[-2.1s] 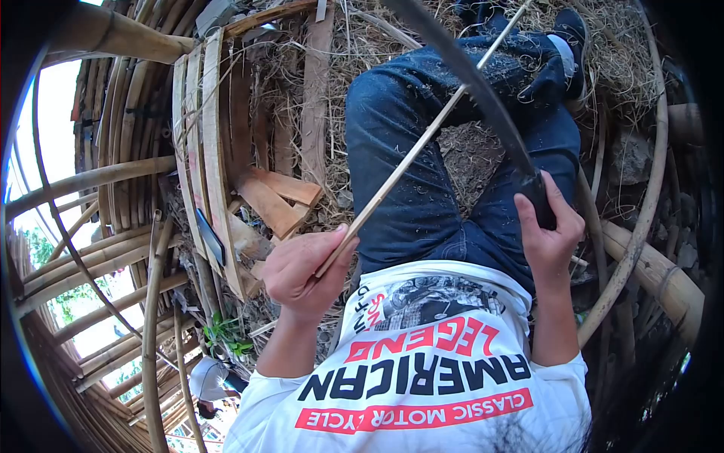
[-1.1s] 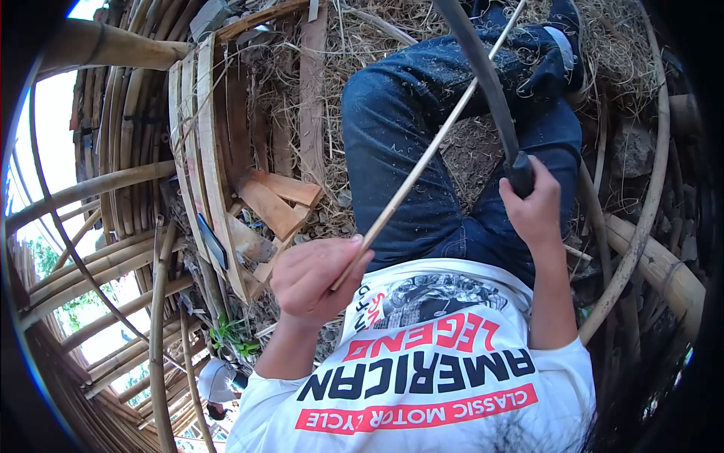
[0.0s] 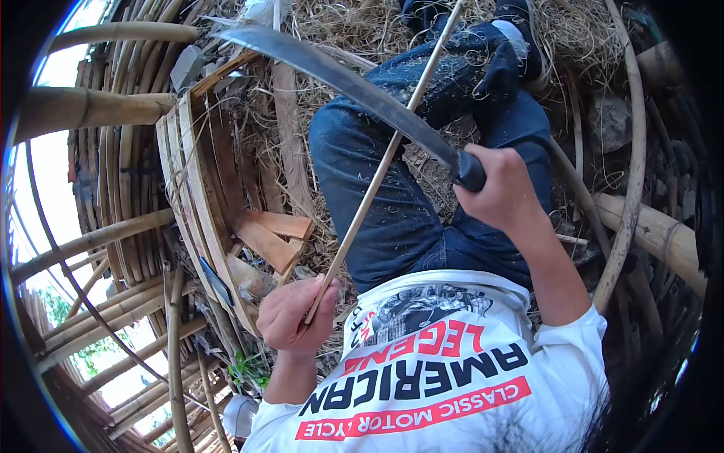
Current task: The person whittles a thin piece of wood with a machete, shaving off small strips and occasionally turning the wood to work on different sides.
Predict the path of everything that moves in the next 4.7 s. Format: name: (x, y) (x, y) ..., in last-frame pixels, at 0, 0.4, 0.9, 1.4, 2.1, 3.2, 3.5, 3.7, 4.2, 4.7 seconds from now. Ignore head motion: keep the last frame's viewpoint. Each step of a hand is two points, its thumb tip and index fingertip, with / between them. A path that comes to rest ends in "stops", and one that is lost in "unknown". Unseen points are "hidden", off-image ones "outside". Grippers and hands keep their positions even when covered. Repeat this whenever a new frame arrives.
machete with black handle: (373, 100) (448, 48) (427, 40) (443, 27) (448, 29) (340, 176) (423, 63) (406, 46) (440, 42) (437, 36)
long thin bamboo strip: (398, 138) (401, 118) (402, 113) (406, 108) (410, 86) (445, 87) (446, 93) (438, 93) (442, 86) (439, 85)
left hand: (334, 279)/(324, 277) (322, 283)/(313, 278) (312, 293)/(305, 294) (303, 309)/(294, 305) (285, 302)/(278, 296) (351, 274)/(356, 283) (332, 302)/(339, 316) (300, 323)/(314, 336) (308, 331)/(323, 336) (303, 327)/(326, 321)
right hand: (462, 177)/(463, 162) (489, 120)/(493, 113) (479, 104)/(482, 98) (492, 85)/(498, 81) (504, 96)/(510, 93) (430, 214)/(438, 191) (489, 136)/(497, 102) (498, 112)/(504, 84) (502, 122)/(513, 100) (507, 107)/(519, 98)

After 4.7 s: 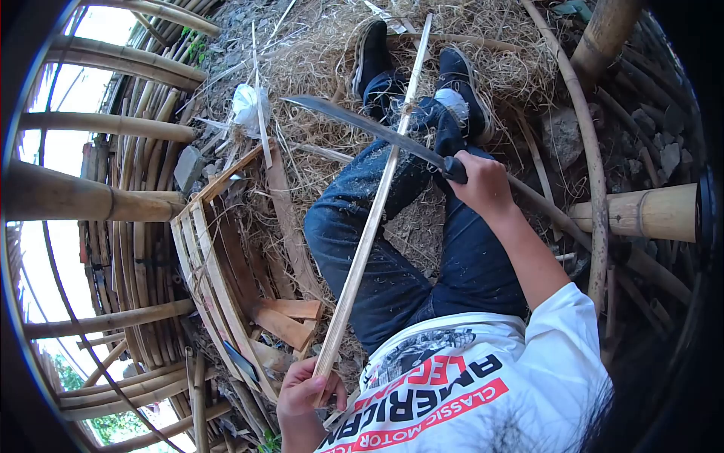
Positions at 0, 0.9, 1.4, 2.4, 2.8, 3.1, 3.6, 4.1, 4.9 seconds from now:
machete with black handle: (385, 133) (391, 110) (395, 105) (380, 171) (341, 222) (349, 228) (395, 158) (412, 124) (396, 116)
long thin bamboo strip: (387, 179) (387, 193) (383, 190) (382, 199) (381, 192) (386, 197) (383, 204) stops
left hand: (317, 373)/(335, 368) (317, 388)/(327, 393) (303, 390)/(314, 394) (308, 372)/(322, 390) (316, 364)/(325, 378) (319, 366)/(327, 380) (317, 375)/(325, 387) (315, 385)/(321, 398) (316, 394)/(324, 403)
right hand: (453, 172)/(459, 162) (452, 149)/(460, 144) (448, 149)/(457, 140) (423, 239)/(442, 223) (419, 256)/(438, 232) (428, 247)/(448, 224) (448, 207)/(469, 194) (459, 165)/(480, 157) (445, 160)/(460, 150)

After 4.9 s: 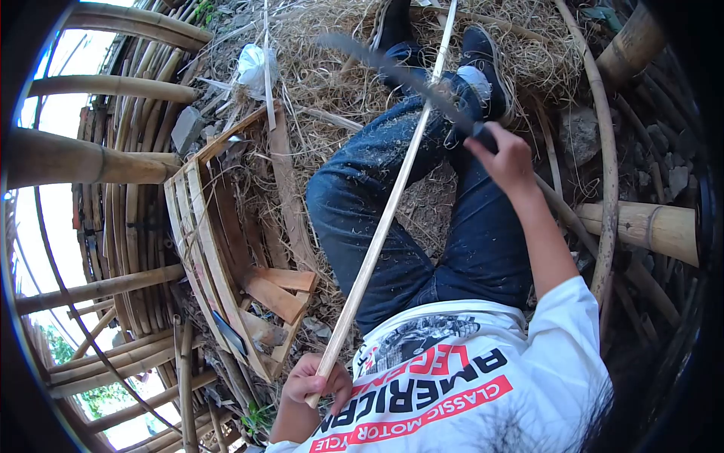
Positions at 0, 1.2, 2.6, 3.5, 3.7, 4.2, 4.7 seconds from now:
machete with black handle: (419, 85) (322, 283) (386, 174) (345, 242) (350, 232) (358, 217) (372, 179)
long thin bamboo strip: (403, 176) (404, 182) (399, 196) (395, 212) (394, 213) (393, 212) (397, 217)
left hand: (312, 379)/(319, 389) (333, 340)/(340, 359) (331, 361)/(333, 371) (328, 360)/(327, 370) (326, 360)/(327, 370) (325, 357)/(328, 369) (337, 357)/(349, 373)
right hand: (467, 137)/(483, 130) (415, 328)/(429, 288) (442, 256)/(462, 235) (424, 295)/(452, 257) (426, 285)/(455, 249) (430, 274)/(457, 238) (432, 255)/(456, 221)

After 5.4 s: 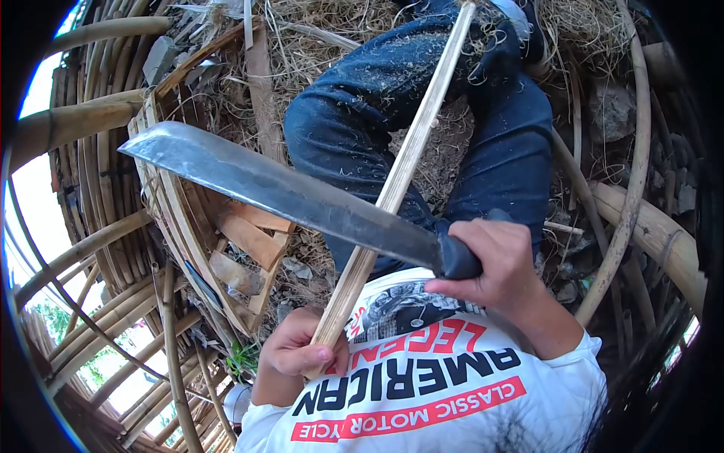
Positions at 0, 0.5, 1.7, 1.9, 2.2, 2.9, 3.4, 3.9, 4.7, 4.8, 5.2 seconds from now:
machete with black handle: (317, 205) (326, 205) (422, 121) (399, 139) (415, 133) (465, 106) (443, 113) (418, 127) (427, 107) (350, 180) (382, 181)
long thin bamboo strip: (403, 168) (410, 168) (414, 185) (417, 193) (414, 188) (404, 191) (402, 180) (387, 178) (392, 160) (381, 160) (378, 159)
left hand: (327, 351)/(338, 362) (334, 340)/(348, 355) (365, 329)/(355, 331) (367, 332)/(359, 334) (363, 327)/(359, 334) (360, 327)/(353, 330) (344, 332)/(346, 342) (311, 338)/(316, 351) (312, 335)/(315, 347) (298, 331)/(304, 344) (301, 330)/(305, 344)
right hand: (422, 283)/(455, 235) (421, 272)/(455, 231) (491, 185)/(501, 223) (499, 199)/(504, 231) (482, 210)/(480, 237) (514, 165)/(502, 201) (481, 193)/(481, 216) (463, 230)/(463, 239) (460, 208)/(465, 222) (421, 271)/(437, 259) (423, 254)/(446, 251)

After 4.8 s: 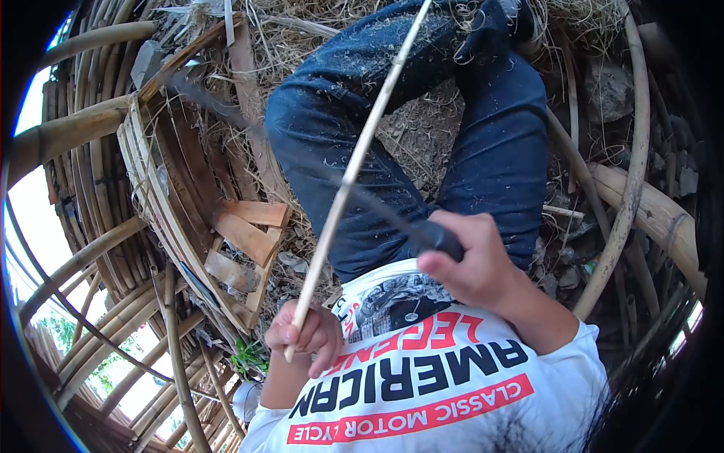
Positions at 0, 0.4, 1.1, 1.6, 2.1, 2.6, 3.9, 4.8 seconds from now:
machete with black handle: (326, 170) (361, 169) (421, 75) (415, 129) (338, 156) (369, 125) (352, 47) (394, 17)
long thin bamboo strip: (362, 147) (359, 146) (378, 153) (373, 152) (386, 160) (383, 161) (391, 134) (392, 80)
left hand: (283, 329)/(291, 342) (286, 329)/(293, 342) (297, 339)/(301, 350) (301, 335)/(305, 346) (307, 333)/(312, 344) (305, 340)/(307, 352) (303, 353)/(305, 359) (286, 362)/(284, 366)
right hand: (405, 264)/(425, 250) (406, 246)/(434, 241) (465, 160)/(467, 178) (437, 204)/(454, 211) (434, 226)/(478, 195) (470, 172)/(510, 150) (442, 153)/(483, 139) (473, 90)/(507, 92)

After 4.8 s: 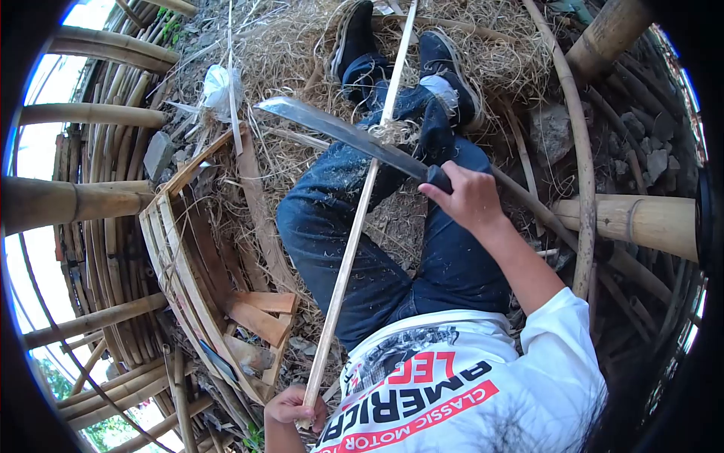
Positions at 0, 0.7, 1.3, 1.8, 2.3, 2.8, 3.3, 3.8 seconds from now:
machete with black handle: (362, 140) (316, 179) (291, 310) (320, 291) (314, 253) (338, 214) (263, 204) (273, 197)
long thin bamboo strip: (368, 187) (371, 182) (347, 262) (263, 294) (249, 230) (314, 148) (307, 120) (295, 139)
left hand: (305, 407)/(303, 413) (305, 405)/(313, 409) (331, 399)/(339, 402) (331, 387)/(330, 385) (297, 341)/(295, 339) (295, 272)/(291, 275) (300, 266)/(300, 267) (293, 247)/(298, 267)
right hand: (421, 185)/(450, 177) (390, 226)/(419, 203) (374, 349)/(382, 327) (400, 373)/(415, 362) (401, 347)/(417, 339) (379, 256)/(398, 257) (320, 240)/(344, 221) (325, 218)/(350, 194)

